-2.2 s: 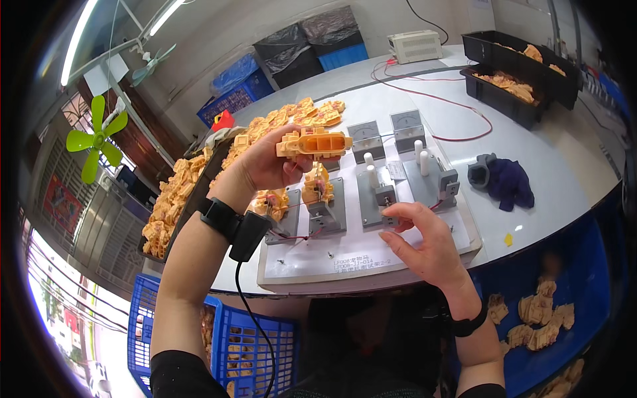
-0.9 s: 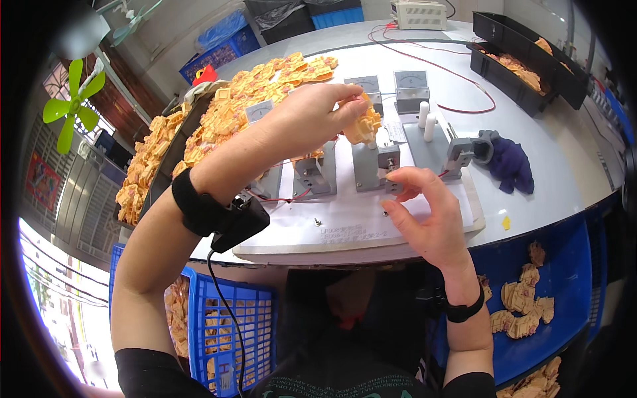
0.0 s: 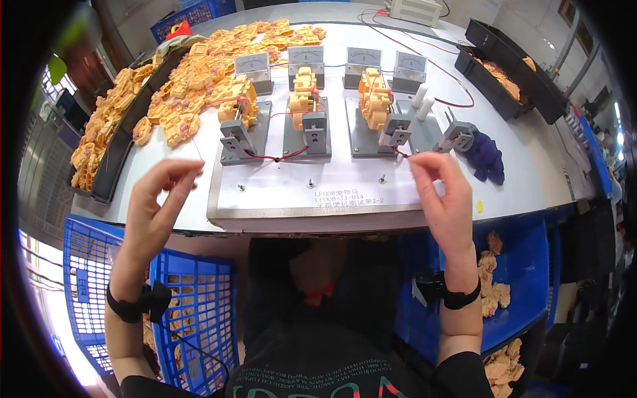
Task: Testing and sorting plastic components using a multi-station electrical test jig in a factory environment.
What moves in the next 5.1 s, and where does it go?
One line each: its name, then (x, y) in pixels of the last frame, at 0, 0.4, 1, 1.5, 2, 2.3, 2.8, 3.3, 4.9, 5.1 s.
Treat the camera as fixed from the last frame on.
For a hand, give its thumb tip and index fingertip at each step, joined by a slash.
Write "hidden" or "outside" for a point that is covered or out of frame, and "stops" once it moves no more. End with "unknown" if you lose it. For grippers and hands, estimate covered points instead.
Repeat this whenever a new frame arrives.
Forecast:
left hand: (191, 181)/(199, 168) (250, 198)/(250, 187) (243, 199)/(240, 192) (243, 199)/(240, 191) unknown
right hand: (416, 169)/(415, 163) (395, 182)/(396, 177) (394, 188)/(396, 183) (394, 187)/(397, 182) (395, 186)/(398, 182) (393, 186)/(395, 181) (389, 184)/(391, 182) (381, 190)/(386, 187) (389, 195)/(392, 190) (386, 193)/(388, 185)

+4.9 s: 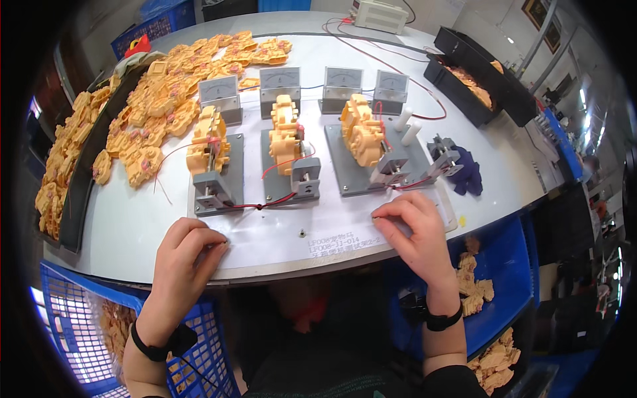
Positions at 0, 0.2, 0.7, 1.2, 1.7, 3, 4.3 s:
left hand: (220, 248)/(218, 242) (217, 245)/(214, 238) (216, 241)/(212, 236) (188, 224)/(188, 222) (197, 220)/(196, 218) (180, 228)/(180, 226) (231, 243)/(228, 235)
right hand: (381, 222)/(384, 217) (378, 220)/(379, 211) (379, 220)/(383, 214) (358, 209)/(366, 204) (272, 234)/(281, 227) (278, 224)/(289, 226) (317, 229)/(317, 221)

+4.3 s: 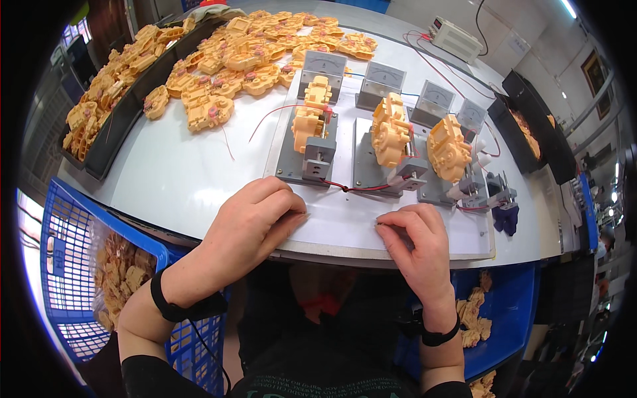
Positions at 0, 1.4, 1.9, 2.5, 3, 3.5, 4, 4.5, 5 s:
left hand: (297, 220)/(298, 211) (295, 219)/(296, 211) (299, 222)/(296, 208) (297, 215)/(293, 209) (294, 217)/(292, 210) (292, 216)/(291, 210) (276, 231)/(280, 219) (266, 228)/(271, 222) (266, 224)/(271, 221)
right hand: (382, 228)/(386, 221) (381, 232)/(388, 223) (388, 232)/(390, 219) (385, 228)/(390, 223) (445, 231)/(445, 227) (432, 232)/(439, 226) (344, 258)/(356, 241) (341, 264)/(359, 243) (340, 257)/(359, 239)

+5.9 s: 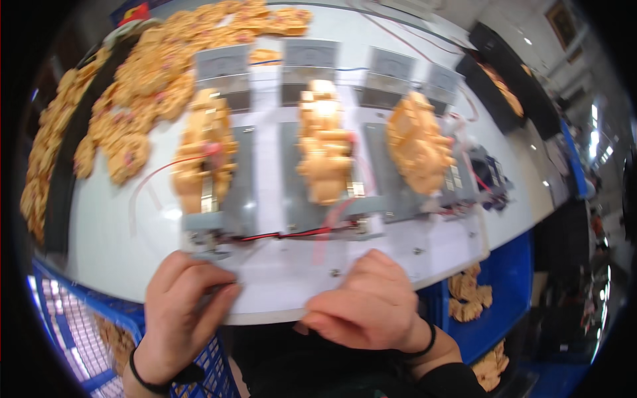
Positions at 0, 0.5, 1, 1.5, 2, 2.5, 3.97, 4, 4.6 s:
left hand: (232, 291)/(227, 281) (242, 288)/(235, 277) (243, 287)/(237, 275) (241, 290)/(236, 282) (245, 290)/(241, 283) (213, 274)/(208, 275) (239, 283)/(232, 278) (240, 284)/(232, 278) (230, 274)/(226, 269)
right hand: (301, 311)/(316, 305) (307, 299)/(319, 295) (307, 292)/(319, 290) (308, 287)/(321, 287) (311, 289)/(324, 288) (283, 284)/(306, 284) (303, 288)/(315, 289) (302, 287)/(315, 288) outside

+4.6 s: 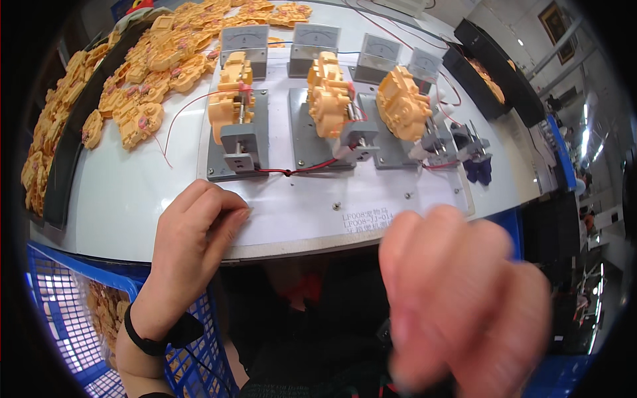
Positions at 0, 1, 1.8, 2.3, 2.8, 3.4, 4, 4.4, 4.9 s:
left hand: (240, 218)/(238, 212) (240, 217)/(237, 212) (241, 213)/(237, 211) (242, 217)/(237, 213) (240, 216)/(235, 211) (236, 213)/(232, 207) (254, 229)/(248, 218) (256, 235)/(251, 223) (240, 232)/(237, 222)
right hand: (424, 383)/(456, 348) outside/(501, 360) outside outside outside outside (302, 269)/(295, 260) (306, 247)/(301, 237) (292, 244)/(283, 222)

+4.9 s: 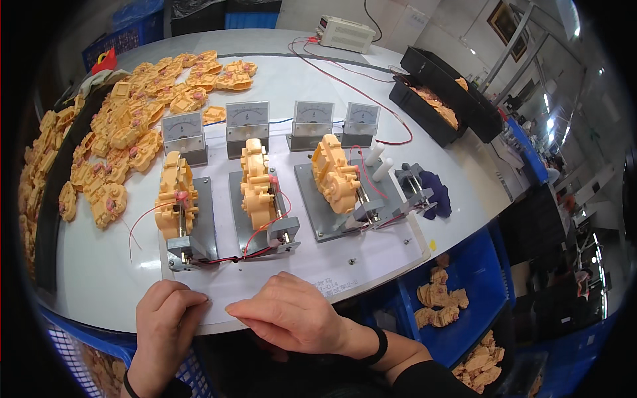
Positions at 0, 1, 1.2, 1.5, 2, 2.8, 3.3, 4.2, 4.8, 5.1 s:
left hand: (204, 309)/(198, 302) (218, 310)/(211, 300) (220, 307)/(212, 298) (222, 308)/(215, 300) (202, 304)/(198, 298) (196, 304)/(192, 299) (211, 303)/(206, 297) (209, 302)/(202, 297) (205, 301)/(201, 297) (204, 299)/(201, 295)
right hand: (246, 319)/(230, 306) (267, 307)/(257, 298) (270, 303)/(262, 293) (275, 300)/(268, 292) (251, 303)/(241, 291) (247, 307)/(237, 299) (262, 298)/(256, 291) (295, 285)/(298, 276) (292, 281)/(292, 275) (291, 282)/(293, 275)

